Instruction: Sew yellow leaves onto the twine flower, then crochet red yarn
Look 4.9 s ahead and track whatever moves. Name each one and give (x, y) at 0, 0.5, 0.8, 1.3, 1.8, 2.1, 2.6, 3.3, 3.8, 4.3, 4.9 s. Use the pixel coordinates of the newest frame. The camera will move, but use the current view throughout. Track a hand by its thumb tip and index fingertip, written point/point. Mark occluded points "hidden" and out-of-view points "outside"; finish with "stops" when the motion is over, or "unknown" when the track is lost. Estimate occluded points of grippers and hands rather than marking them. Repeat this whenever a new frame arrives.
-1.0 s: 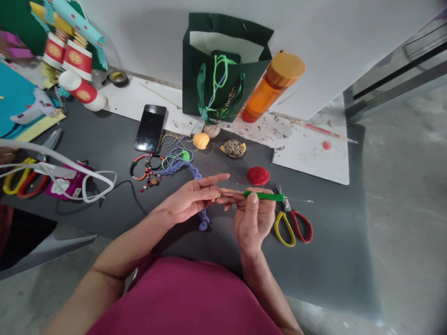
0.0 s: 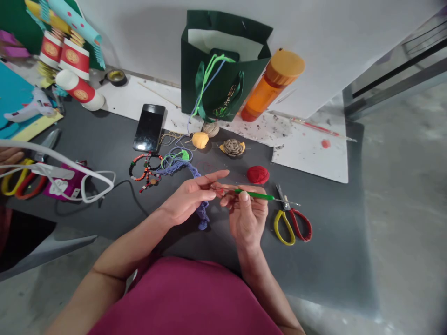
green-handled crochet hook: (254, 195) (252, 196) (249, 201) (254, 201) (260, 188) (255, 195) (249, 203) (252, 193) (240, 215) (265, 196) (254, 194)
left hand: (221, 194)/(228, 174) (222, 193)/(225, 169) (221, 190)/(218, 164) (223, 193)/(221, 166) (224, 194)/(225, 172) (222, 192)/(225, 170) (222, 192)/(221, 168) (226, 197)/(227, 174) (222, 191)/(219, 167) (223, 192)/(222, 169) (222, 191)/(222, 170)
right hand: (239, 191)/(237, 191) (237, 191)/(234, 192) (231, 196)/(230, 193) (234, 195)/(235, 194) (249, 187)/(243, 190) (236, 191)/(235, 192) (230, 196)/(231, 195) (241, 190)/(237, 190) (223, 199)/(223, 196) (251, 192)/(247, 194) (237, 191)/(235, 191)

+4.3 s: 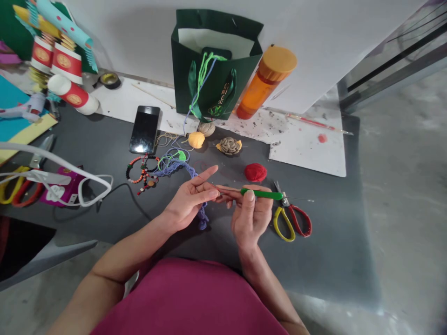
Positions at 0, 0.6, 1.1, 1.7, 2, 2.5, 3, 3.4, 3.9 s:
green-handled crochet hook: (262, 194) (251, 193) (252, 201) (246, 194) (246, 202) (251, 200) (257, 186) (251, 194) (245, 202)
left hand: (219, 191)/(218, 169) (218, 191)/(219, 170) (219, 193)/(218, 169) (222, 197)/(225, 174) (219, 193)/(218, 169) (220, 194)/(220, 170) (221, 197)/(227, 176) (218, 190)/(222, 173) (221, 195)/(222, 169)
right hand: (248, 191)/(244, 192) (234, 190)/(232, 191) (233, 195)/(231, 193) (235, 189)/(232, 191) (230, 197)/(226, 193) (233, 196)/(231, 193) (248, 186)/(240, 189) (236, 192)/(232, 192) (227, 197)/(229, 195)

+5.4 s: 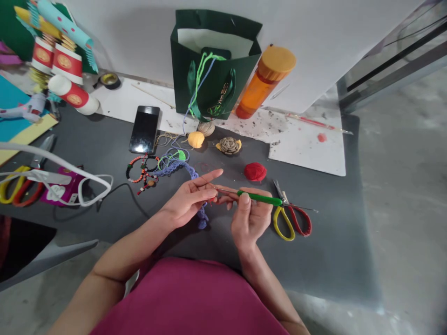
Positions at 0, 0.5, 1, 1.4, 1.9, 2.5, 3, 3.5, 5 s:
green-handled crochet hook: (261, 197) (247, 194) (249, 199) (246, 197) (253, 198) (247, 193) (238, 212) (261, 190) (250, 194)
left hand: (219, 192)/(222, 172) (222, 200)/(229, 179) (219, 202)/(212, 155) (219, 193)/(208, 156) (220, 193)/(211, 162) (221, 195)/(218, 164) (220, 195)/(216, 165) (219, 193)/(221, 171) (221, 196)/(223, 170)
right hand: (242, 195)/(240, 194) (235, 192)/(232, 192) (233, 198)/(233, 197) (229, 194)/(227, 192) (234, 194)/(234, 192) (234, 189)/(231, 190) (221, 199)/(220, 197) (250, 188)/(243, 191) (235, 191)/(230, 191)

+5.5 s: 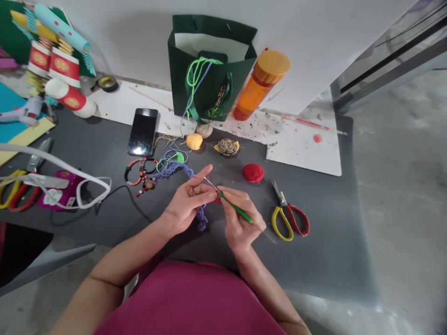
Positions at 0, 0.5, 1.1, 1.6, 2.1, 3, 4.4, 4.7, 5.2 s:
green-handled crochet hook: (238, 209) (258, 189) (248, 195) (237, 215) (259, 193) (248, 203) (259, 198) (253, 186) (245, 198)
left hand: (218, 195)/(214, 166) (218, 195)/(218, 173) (222, 204)/(212, 159) (218, 195)/(215, 167) (217, 195)/(218, 170) (217, 195)/(214, 168) (217, 193)/(214, 170) (219, 195)/(220, 176) (218, 194)/(216, 171)
right hand: (222, 199)/(221, 196) (248, 188)/(241, 190) (233, 193)/(230, 192) (219, 200)/(219, 200) (245, 190)/(242, 193) (229, 197)/(227, 195) (242, 195)/(239, 196) (243, 186)/(236, 189) (228, 196)/(224, 193)

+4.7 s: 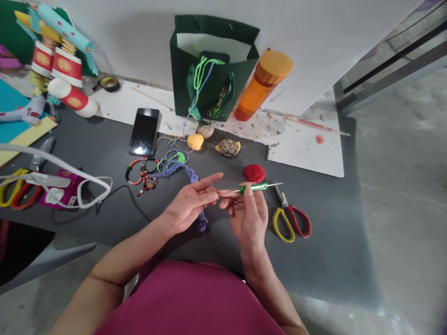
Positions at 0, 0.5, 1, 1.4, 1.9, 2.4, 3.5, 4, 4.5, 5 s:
green-handled crochet hook: (254, 187) (246, 199) (262, 202) (244, 195) (239, 215) (259, 193) (261, 196) (249, 194) (239, 214) (259, 190)
right hand: (244, 186)/(237, 190) (229, 197)/(225, 194) (245, 198)/(241, 197) (234, 192)/(231, 192) (221, 200)/(221, 198) (244, 190)/(242, 194) (244, 193)/(242, 195) (232, 193)/(230, 193) (221, 201)/(220, 198) (246, 189)/(241, 192)

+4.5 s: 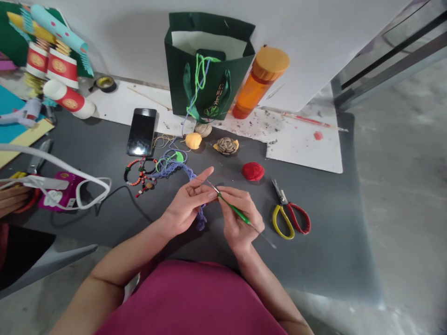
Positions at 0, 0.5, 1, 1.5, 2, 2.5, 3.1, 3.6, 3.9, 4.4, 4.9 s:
green-handled crochet hook: (237, 212) (257, 188) (246, 197) (250, 201) (243, 190) (240, 208) (198, 183) (199, 177) (234, 201) (248, 203) (258, 193)
small red crochet piece with yarn strand: (217, 195) (215, 196) (218, 194) (217, 195) (219, 197) (212, 198) (179, 178) (180, 175) (208, 191) (218, 197) (218, 189)
left hand: (218, 194)/(216, 171) (218, 194)/(218, 174) (218, 194)/(216, 172) (218, 195)/(214, 169) (220, 197)/(220, 175) (213, 196)/(216, 173) (179, 170)/(176, 150) (183, 169)/(177, 140) (208, 187)/(209, 164) (219, 193)/(218, 163) (219, 197)/(222, 169)
right hand: (220, 199)/(218, 197) (244, 187)/(239, 190) (229, 194)/(225, 192) (231, 196)/(229, 193) (235, 187)/(229, 189) (217, 204)/(220, 192) (244, 257)/(230, 258) (257, 273)/(237, 246) (219, 197)/(225, 175) (227, 198)/(223, 194) (235, 191)/(234, 190)

